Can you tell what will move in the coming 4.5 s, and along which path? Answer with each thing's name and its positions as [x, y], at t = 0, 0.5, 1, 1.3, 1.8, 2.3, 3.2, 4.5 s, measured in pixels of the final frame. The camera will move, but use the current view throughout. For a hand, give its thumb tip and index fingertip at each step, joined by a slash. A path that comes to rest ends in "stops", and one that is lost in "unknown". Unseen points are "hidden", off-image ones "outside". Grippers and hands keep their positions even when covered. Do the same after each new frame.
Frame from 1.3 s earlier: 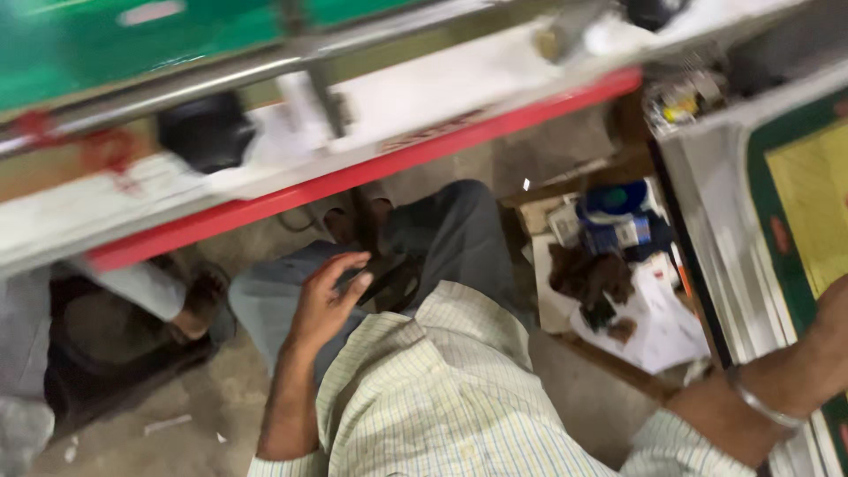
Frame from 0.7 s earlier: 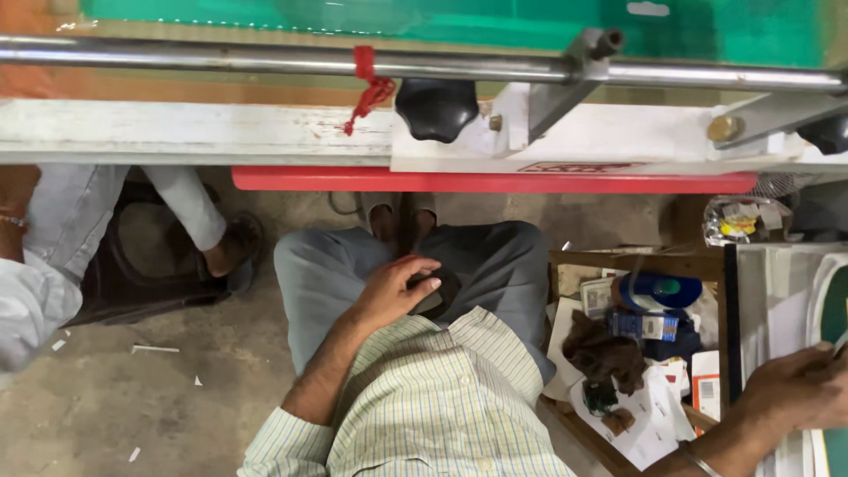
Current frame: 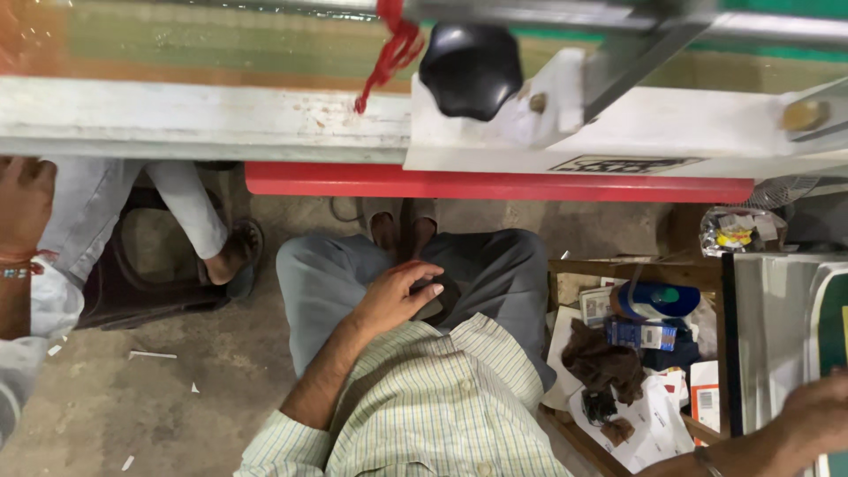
green and yellow printed sheet: [832, 338] [822, 271] [724, 70] hidden hidden hidden hidden hidden
left hand: [440, 289]/[439, 272] [596, 210]/[622, 188] [426, 4]/outside outside [344, 107]/[316, 71] [341, 197]/[335, 161] [413, 259]/[414, 255] [396, 276]/[396, 263]
right hand: [839, 376]/[830, 376] [733, 156]/[737, 139] [725, 135]/[719, 115] [659, 69]/[661, 75] [679, 86]/[679, 80] [710, 131]/[730, 110] [757, 319]/[783, 318] [803, 344]/[812, 357]

